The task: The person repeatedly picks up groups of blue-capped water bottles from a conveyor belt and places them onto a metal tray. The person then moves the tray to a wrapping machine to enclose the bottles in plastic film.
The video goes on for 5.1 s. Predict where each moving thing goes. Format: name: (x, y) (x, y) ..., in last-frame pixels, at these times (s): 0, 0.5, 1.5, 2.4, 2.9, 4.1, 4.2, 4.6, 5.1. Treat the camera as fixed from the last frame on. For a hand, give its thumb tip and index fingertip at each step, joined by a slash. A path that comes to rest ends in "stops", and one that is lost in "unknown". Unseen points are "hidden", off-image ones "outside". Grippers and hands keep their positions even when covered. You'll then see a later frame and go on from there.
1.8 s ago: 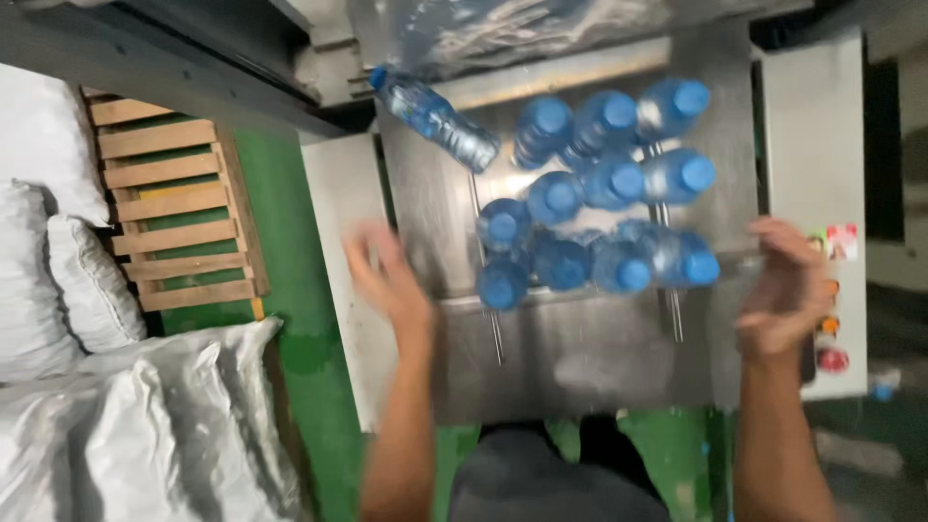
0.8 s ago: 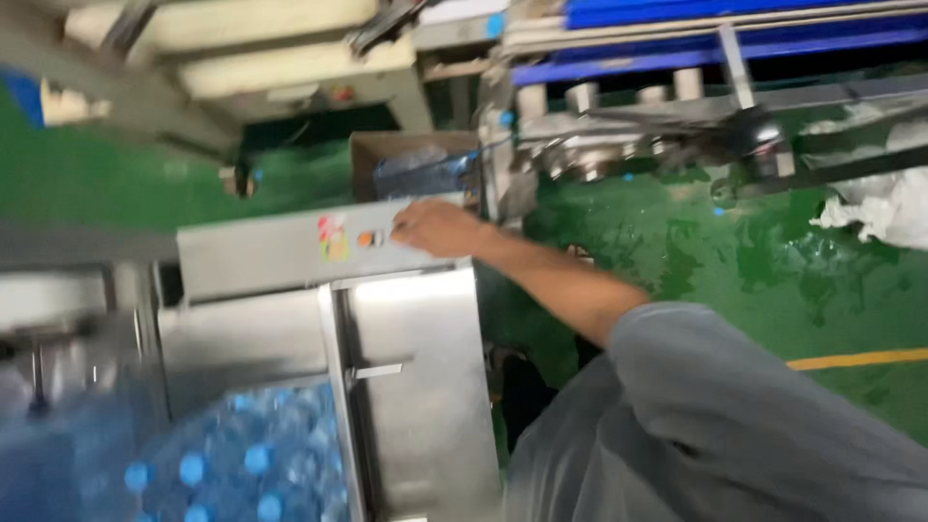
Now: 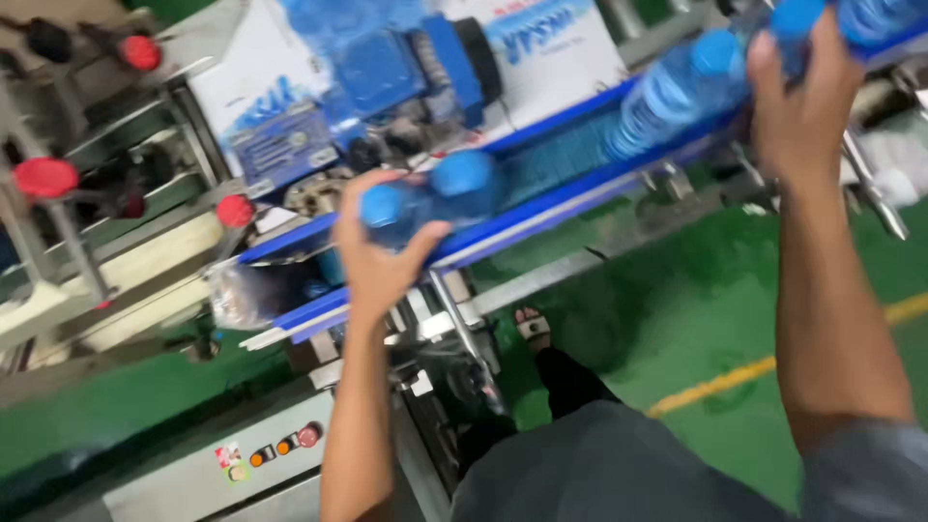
row of four blue-capped bottles: (573, 130) (509, 158) outside outside stops
row of four blue-capped bottles: hidden hidden hidden hidden (672, 115) outside outside outside outside
left hand: (448, 232)/(404, 186) (475, 219)/(415, 153) outside outside (418, 406)/(363, 324) outside outside outside outside
right hand: (765, 49)/(778, 62) (599, 155)/(600, 78) outside outside outside outside outside outside outside

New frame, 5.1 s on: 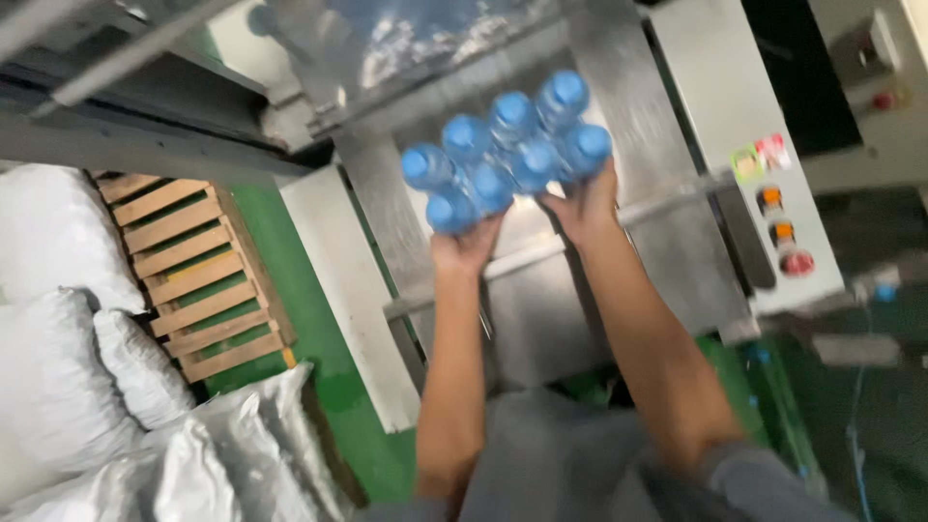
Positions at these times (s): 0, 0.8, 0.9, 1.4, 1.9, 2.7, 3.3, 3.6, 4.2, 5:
row of four blue-capped bottles: (515, 175) hidden hidden hidden (516, 206) (516, 206) (516, 206) (516, 206) hidden hidden
row of four blue-capped bottles: hidden outside outside outside outside (527, 263) (554, 259) (554, 259) hidden hidden
left hand: (449, 208)/(475, 187) outside outside outside outside (504, 304)/(454, 274) (415, 348)/(388, 335) (658, 391)/(643, 350) outside outside
right hand: (605, 156)/(575, 157) outside outside outside outside (555, 281)/(590, 221) (751, 284)/(754, 266) (776, 340)/(788, 311) unknown

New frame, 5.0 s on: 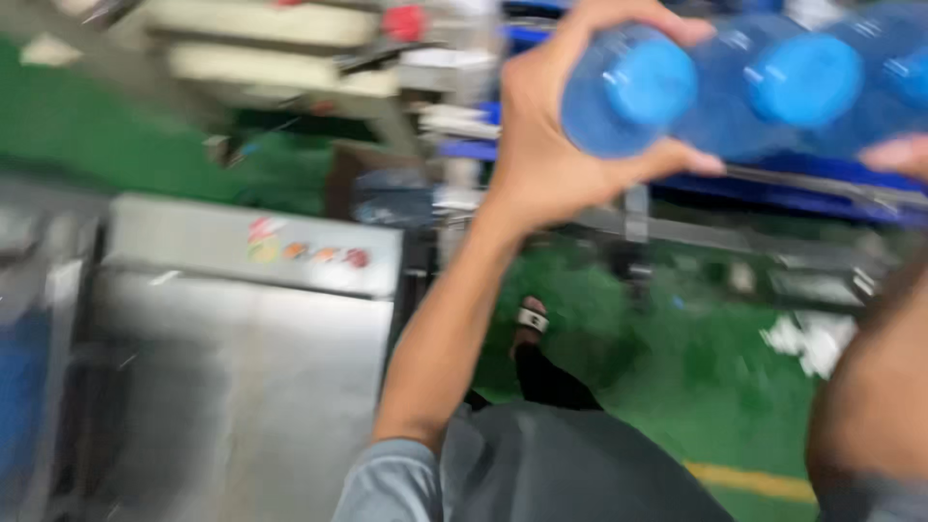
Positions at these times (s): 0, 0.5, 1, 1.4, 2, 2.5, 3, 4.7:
row of four blue-capped bottles: (826, 87) (113, 412) (128, 432) stops
row of four blue-capped bottles: hidden hidden hidden hidden outside (801, 192) (852, 160) (200, 421)
left hand: (709, 184)/(653, 59) (91, 492)/(19, 497) (167, 472)/(98, 493) (216, 510)/(150, 521) (693, 232)/(672, 144) (835, 209)/(823, 138) (840, 185)/(821, 119) (233, 510)/(270, 453)
right hand: (855, 174)/(829, 160) (186, 386)/(138, 339) (165, 423)/(100, 380) (378, 364)/(374, 345) outside outside (908, 198)/outside (260, 322)/(279, 338)

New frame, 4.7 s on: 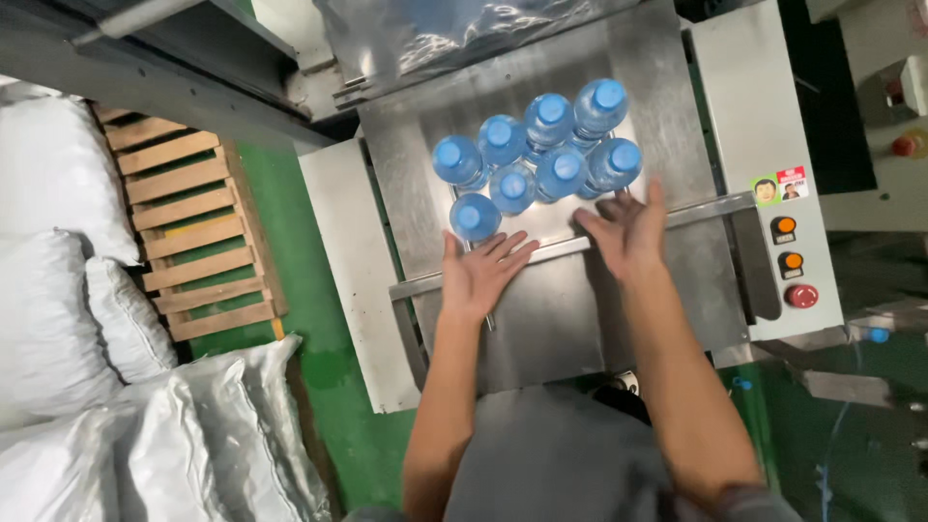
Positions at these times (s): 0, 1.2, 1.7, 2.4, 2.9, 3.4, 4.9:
row of four blue-capped bottles: hidden outside outside outside (893, 377) (527, 237) hidden
left hand: (452, 238)/(507, 240) outside/(917, 321) outside outside (834, 429)/(837, 366) (515, 273)/(476, 251) (878, 440)/(869, 417)
right hand: (664, 180)/(623, 192) outside outside outside (902, 378)/outside (568, 261)/(582, 212) outside

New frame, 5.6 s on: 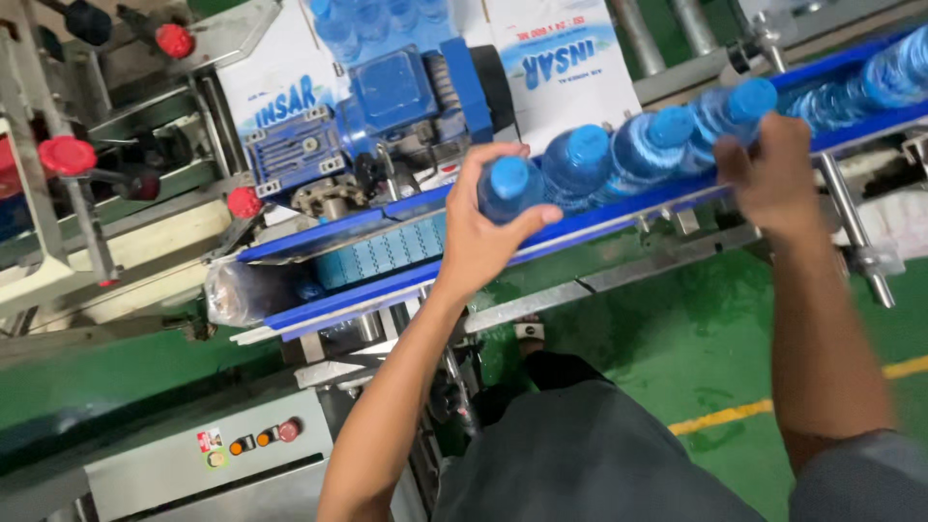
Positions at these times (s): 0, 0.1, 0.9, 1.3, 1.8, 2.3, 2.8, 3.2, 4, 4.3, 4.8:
row of four blue-capped bottles: (616, 155) (602, 168) (232, 444) outside outside stops
row of four blue-capped bottles: hidden hidden hidden hidden hidden hidden (664, 189) (588, 205) outside outside outside
left hand: (559, 217)/(521, 161) (549, 246)/(495, 159) outside outside outside outside/(203, 512) (534, 286)/(501, 211) (540, 265)/(494, 185) outside outside outside
right hand: (721, 157)/(744, 184) (683, 200)/(689, 79) (317, 381)/(251, 346) outside outside (519, 478)/(501, 428) (852, 120)/(883, 110) (644, 227)/(656, 127) outside/(212, 489) outside outside

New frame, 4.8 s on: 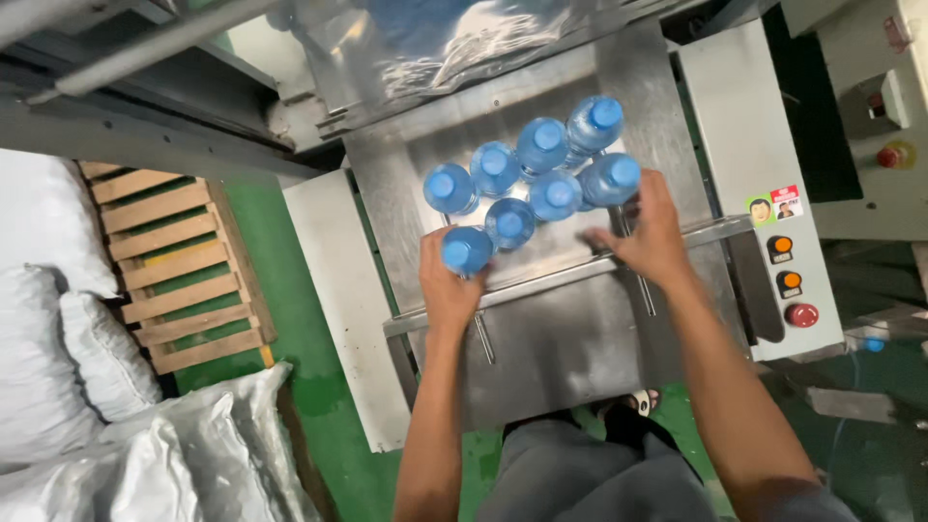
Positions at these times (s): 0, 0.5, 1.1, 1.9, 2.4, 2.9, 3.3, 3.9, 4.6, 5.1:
row of four blue-capped bottles: hidden hidden outside outside (893, 379) (582, 279) (561, 279) (740, 258) hidden hidden
left hand: (494, 272)/(460, 238) (550, 300)/(505, 274) outside outside (804, 422)/(815, 380) (554, 315)/(514, 285) (507, 319)/(440, 295) (723, 413)/(704, 403) outside outside
right hand: (595, 242)/(625, 183) (672, 353)/(687, 299) outside outside (886, 407)/outside (607, 297)/(630, 246) (817, 304)/(807, 293) outside/(876, 516) outside outside

